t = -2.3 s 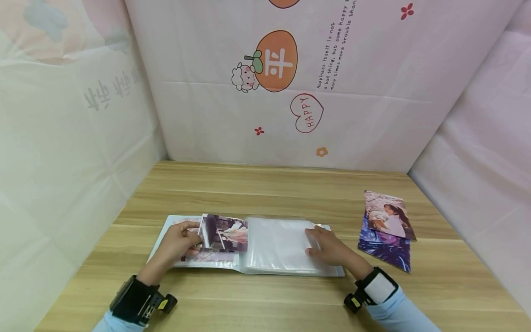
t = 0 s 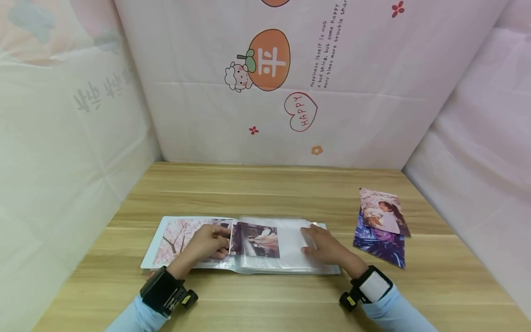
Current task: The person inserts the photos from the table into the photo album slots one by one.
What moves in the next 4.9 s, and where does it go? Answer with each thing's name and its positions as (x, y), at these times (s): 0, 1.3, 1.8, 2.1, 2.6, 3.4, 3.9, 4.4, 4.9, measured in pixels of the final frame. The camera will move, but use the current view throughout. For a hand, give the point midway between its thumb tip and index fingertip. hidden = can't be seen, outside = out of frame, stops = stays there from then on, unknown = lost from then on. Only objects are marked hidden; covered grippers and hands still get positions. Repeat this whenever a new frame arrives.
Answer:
small dark photo of a figure in a pale dress: (254, 240) (270, 241) (270, 241) (268, 244) (266, 248) (267, 236) (247, 216) (231, 221) (225, 222)
clear plastic album page: (276, 244) (276, 244) (276, 244) (276, 246) (274, 251) (275, 238) (251, 208) (234, 211) (220, 212)
left hand: (234, 238) (244, 240) (261, 255) (264, 269) (256, 267) (256, 255) (247, 225) (228, 210) (206, 206)

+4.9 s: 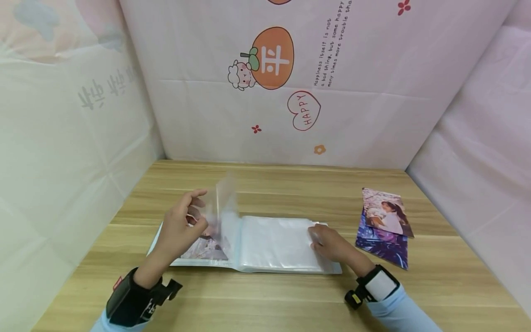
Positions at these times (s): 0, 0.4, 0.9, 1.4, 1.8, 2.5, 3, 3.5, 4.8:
small dark photo of a figure in a pale dress: (227, 222) (223, 222) (217, 227) (210, 234) stops
clear plastic album page: (222, 212) (211, 218) (203, 223) (200, 236) (202, 240) stops
left hand: (208, 206) (192, 210) (177, 221) (171, 234) (170, 244) (171, 252) (177, 252) stops
right hand: (316, 237) (316, 237) (316, 237) (316, 237) (316, 237) (316, 237) (336, 223) unknown

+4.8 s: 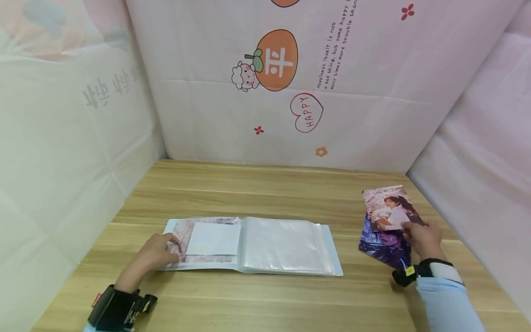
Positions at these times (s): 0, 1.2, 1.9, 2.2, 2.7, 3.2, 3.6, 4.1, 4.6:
pink photo of a woman in white with blossoms: (392, 208) (362, 188) (319, 203) (297, 215) (278, 230) (270, 237) (277, 229) (274, 231) (267, 235)
right hand: (414, 225) (389, 201) (349, 209) (334, 217) (312, 226) (308, 231) (310, 222) (307, 222) (305, 226)

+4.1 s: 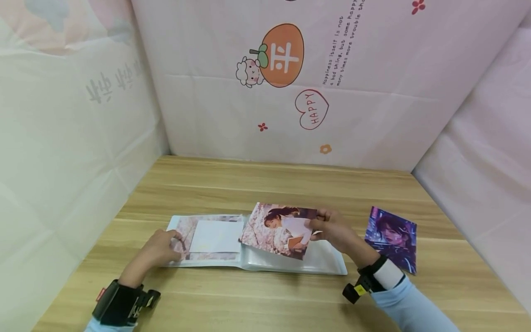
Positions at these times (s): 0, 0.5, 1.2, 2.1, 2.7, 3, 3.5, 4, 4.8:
pink photo of a woman in white with blossoms: (279, 231) (272, 234) (267, 238) (260, 238) (249, 238) (243, 239) (236, 240) (225, 239) (215, 240)
right hand: (312, 221) (310, 225) (304, 219) (298, 222) (287, 226) (282, 230) (275, 232) (268, 232) (257, 235)

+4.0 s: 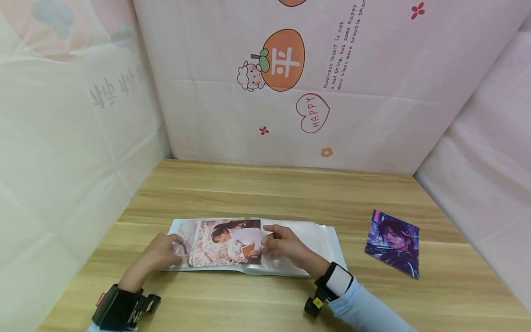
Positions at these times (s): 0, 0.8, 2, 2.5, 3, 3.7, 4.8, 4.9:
pink photo of a woman in white with blossoms: (227, 243) (216, 244) (211, 243) stops
right hand: (270, 235) (259, 238) (249, 242) (272, 235) (339, 222) (392, 241) (405, 246) (404, 247)

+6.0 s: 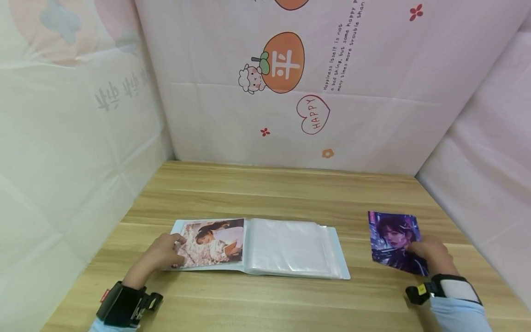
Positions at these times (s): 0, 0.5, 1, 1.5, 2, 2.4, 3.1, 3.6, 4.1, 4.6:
purple neon portrait photo: hidden hidden (386, 222) (352, 218) (319, 226) (295, 244) (287, 248) (286, 246) (271, 241) (264, 241)
left hand: (189, 253) (189, 253) (197, 243) (220, 227) (241, 224) (252, 224) (256, 228) (254, 228) (241, 228) (234, 229)

